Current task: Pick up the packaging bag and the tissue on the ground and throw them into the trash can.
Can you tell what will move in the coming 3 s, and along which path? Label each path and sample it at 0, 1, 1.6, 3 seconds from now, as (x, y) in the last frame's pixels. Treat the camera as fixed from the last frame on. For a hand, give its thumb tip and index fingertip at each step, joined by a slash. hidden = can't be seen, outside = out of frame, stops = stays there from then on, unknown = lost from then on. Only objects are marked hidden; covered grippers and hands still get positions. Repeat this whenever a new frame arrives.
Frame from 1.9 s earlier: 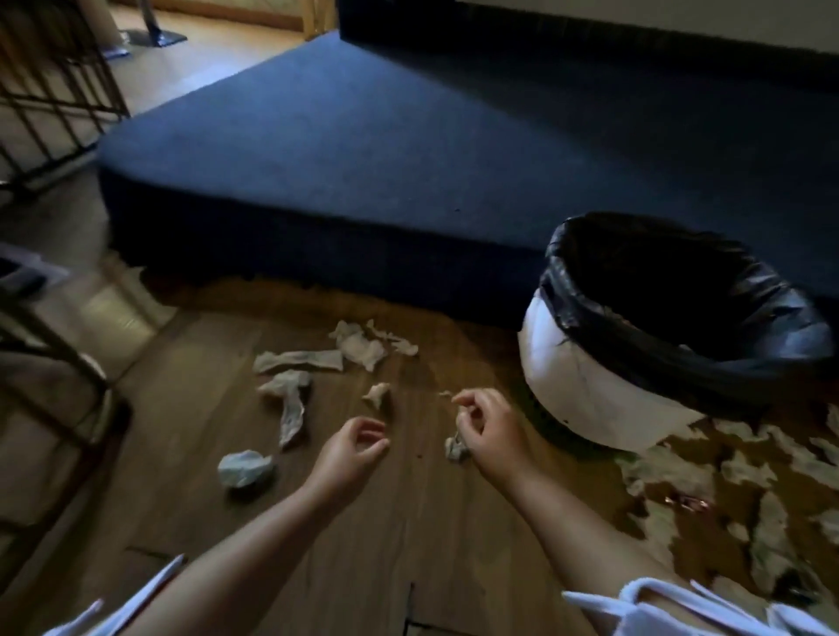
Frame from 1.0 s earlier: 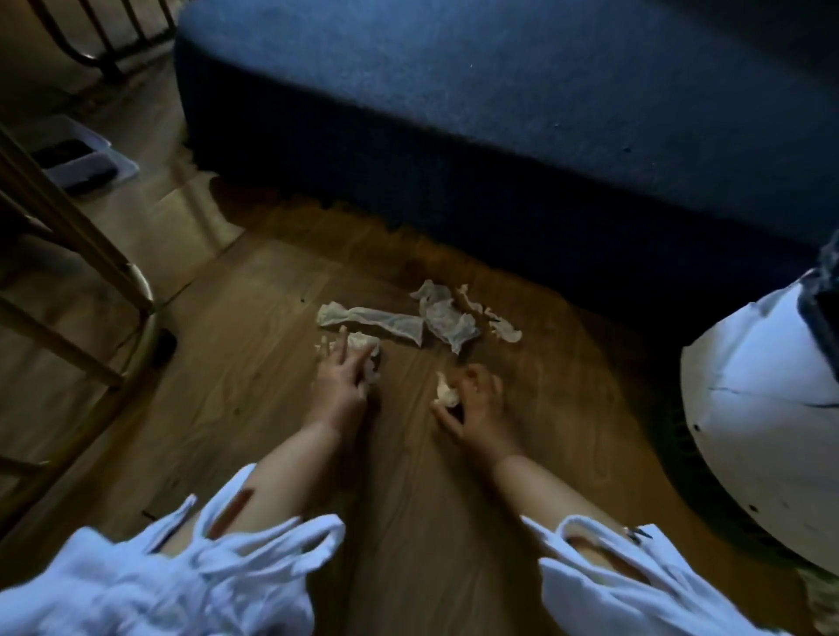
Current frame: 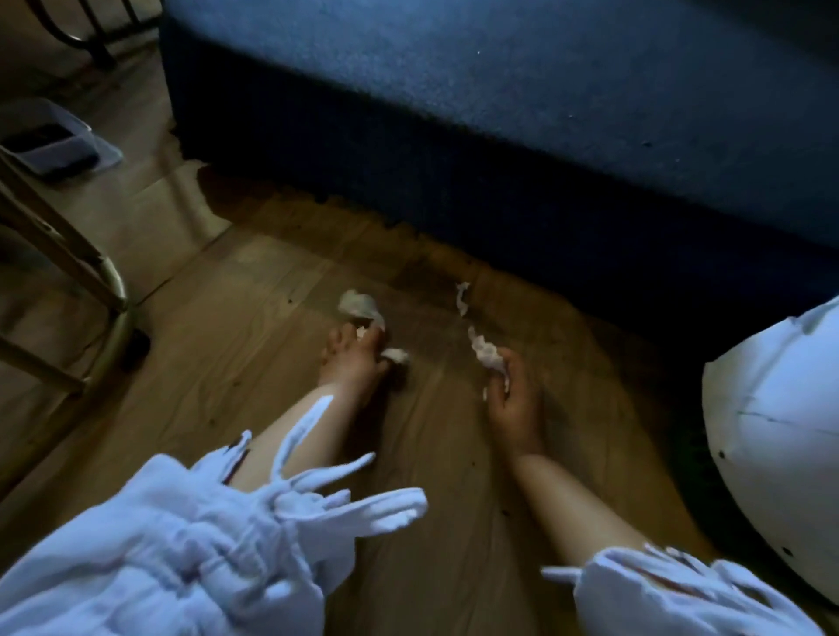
T-shaped white tissue: (395, 355) (378, 430) (807, 385) hidden
long white tissue strip: (362, 309) (388, 400) (827, 382) hidden
crumpled white tissue: (488, 354) (514, 397) outside hidden
left hand: (394, 356)/(381, 330) (382, 435)/(386, 409) (798, 407)/(807, 414) outside
right hand: (490, 369)/(487, 352) (514, 404)/(521, 389) outside outside

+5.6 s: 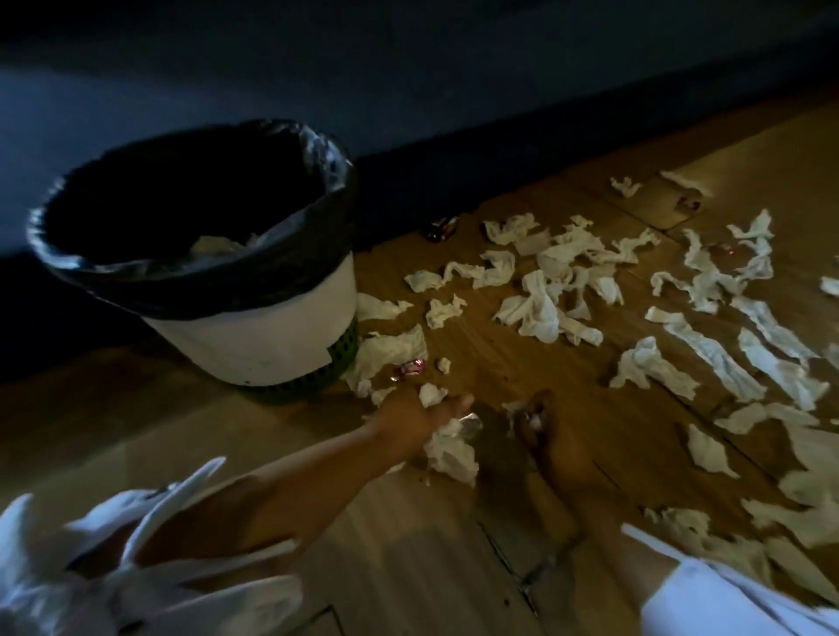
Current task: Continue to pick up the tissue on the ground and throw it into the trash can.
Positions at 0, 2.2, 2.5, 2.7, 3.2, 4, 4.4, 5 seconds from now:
small red foil wrapper: (410, 368) (410, 368) (410, 368) (421, 375) (450, 394) (503, 429) (545, 481) (590, 509)
flat white tissue: (385, 354) (385, 354) (385, 354) (385, 354) (392, 371) (455, 426) (497, 482) (560, 481)
bunch of white tissues: hidden hidden hidden hidden hidden (720, 590) (720, 590) (784, 583)

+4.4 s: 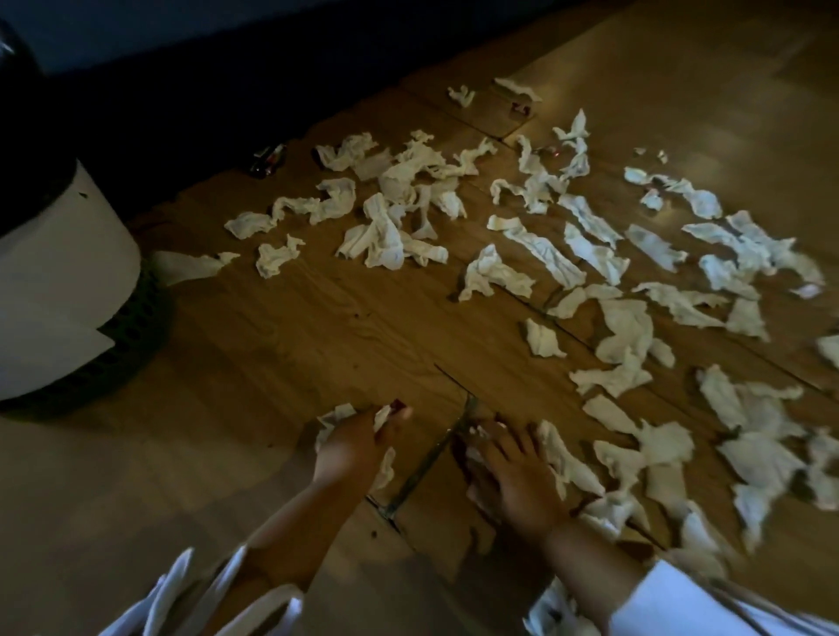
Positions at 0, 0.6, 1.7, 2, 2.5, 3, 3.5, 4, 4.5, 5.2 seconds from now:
small red foil wrapper: (395, 408) (434, 422) outside hidden hidden hidden hidden hidden hidden hidden
flat white tissue: (346, 424) (407, 405) outside outside hidden hidden hidden hidden hidden hidden
bunch of white tissues: (570, 466) (594, 432) outside outside hidden hidden hidden hidden hidden hidden
purple and clear packaging bag: hidden (642, 623) (642, 623) (642, 623) (642, 623) (642, 623) (678, 628) outside outside (731, 488)
large bunch of white tissues: hidden hidden hidden hidden outside outside outside (560, 613) (548, 588) (574, 500)
curved white tissue: hidden (581, 514) (581, 514) (581, 514) (581, 514) (581, 514) (581, 514) (581, 514) (581, 514) (584, 475)
left hand: (304, 413)/(327, 427) (437, 410)/(424, 387) outside outside outside outside/(606, 590) outside outside/(591, 590) (550, 613)/(573, 557) (592, 545)/(601, 480)
right hand: (469, 470)/(467, 437) (569, 412)/(591, 393) outside outside (167, 127)/(150, 134) (793, 599)/(764, 573) outside/(702, 608) outside outside (738, 509)/(748, 484)

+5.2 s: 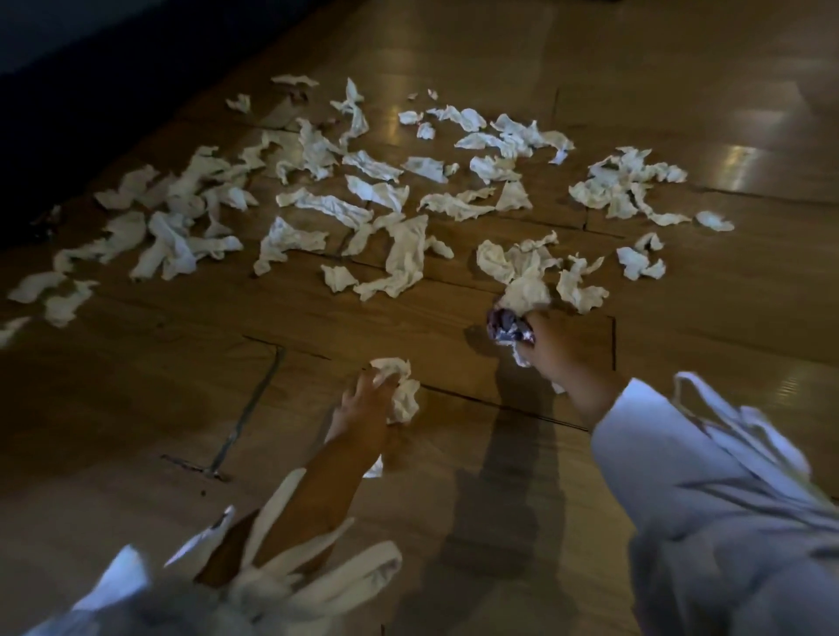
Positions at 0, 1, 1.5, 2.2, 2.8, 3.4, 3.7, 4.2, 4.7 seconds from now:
purple and clear packaging bag: (510, 328) outside outside outside stops
large bunch of white tissues: (396, 393) outside outside outside hidden hidden hidden hidden hidden
white tissue wad: hidden hidden hidden hidden hidden (474, 254) (477, 256) (502, 276) (528, 296)
left hand: (403, 419)/(400, 366) outside outside outside (180, 238)/(180, 248) (412, 283)/(410, 289) (384, 302)/(385, 298) (391, 292)/(374, 271) (437, 276)/(410, 250)
right hand: (517, 341)/(524, 320) outside outside outside (217, 247)/(231, 248) (461, 296)/(455, 291) (461, 263)/(483, 238) (505, 266)/(503, 276) (522, 335)/(526, 317)

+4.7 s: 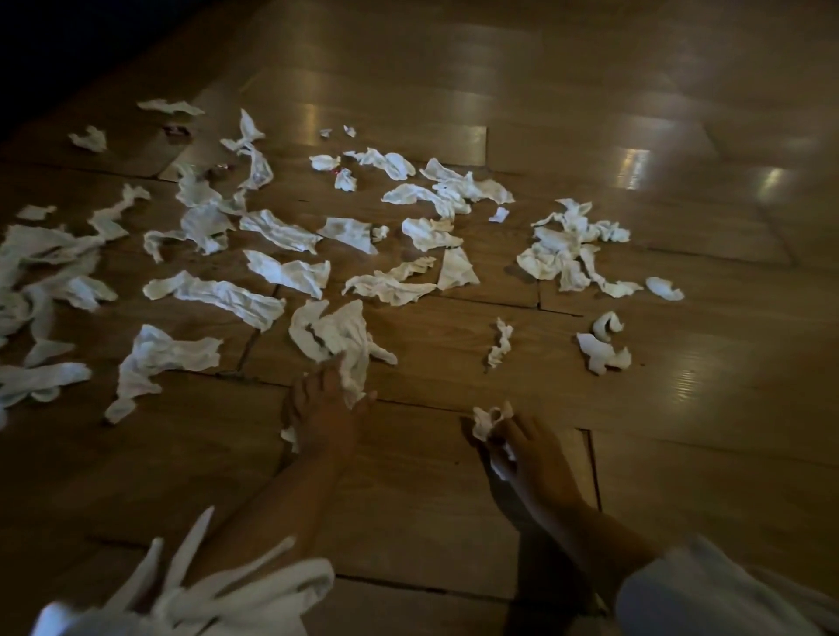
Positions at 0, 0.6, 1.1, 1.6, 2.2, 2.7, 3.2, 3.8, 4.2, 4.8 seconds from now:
white tissue wad: (492, 422) (474, 375) (604, 338) (526, 390) outside hidden hidden hidden hidden hidden
large torn white tissue: (346, 344) (376, 402) (406, 406) (356, 452) outside hidden hidden hidden hidden hidden
left hand: (374, 392)/(337, 356) (355, 386)/(342, 408) (402, 415)/(397, 403) (368, 433)/(374, 467) outside unknown
right hand: (485, 460)/(488, 436) (468, 381)/(464, 379) (608, 318)/(611, 315) (510, 383)/(507, 387) outside unknown

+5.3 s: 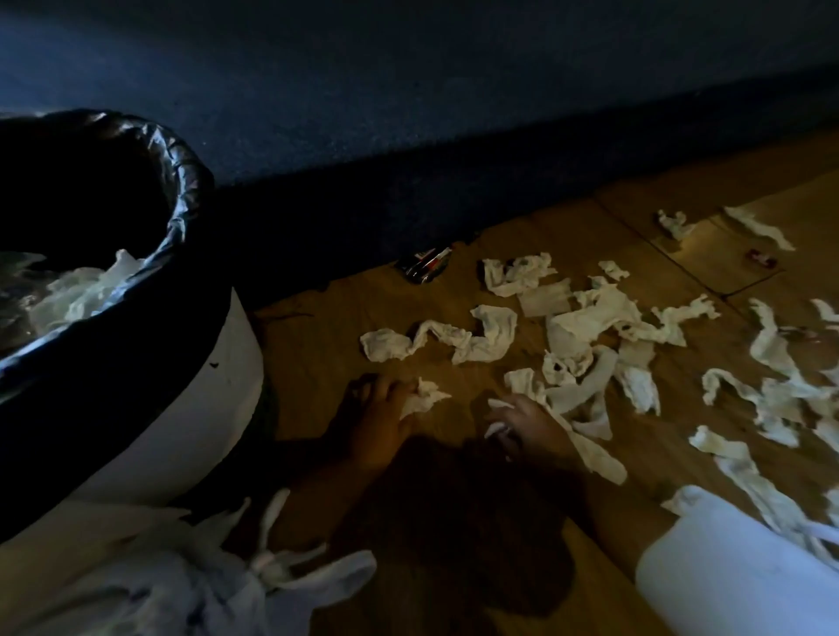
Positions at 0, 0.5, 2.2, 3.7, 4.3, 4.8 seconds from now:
twisted tissue strip: (443, 337) (475, 335) (519, 455) hidden hidden hidden
folded white tissue: (514, 409) (534, 443) (634, 462) hidden hidden hidden
left hand: (416, 409)/(409, 381) (454, 338)/(430, 322) (578, 474)/(545, 441) (422, 289)/(436, 299) (704, 573)/(684, 544) (600, 376)/(546, 327)
right hand: (481, 427)/(490, 433) (561, 399)/(545, 378) (655, 465)/(667, 507) (514, 276)/(483, 289) (810, 529)/(823, 509) outside

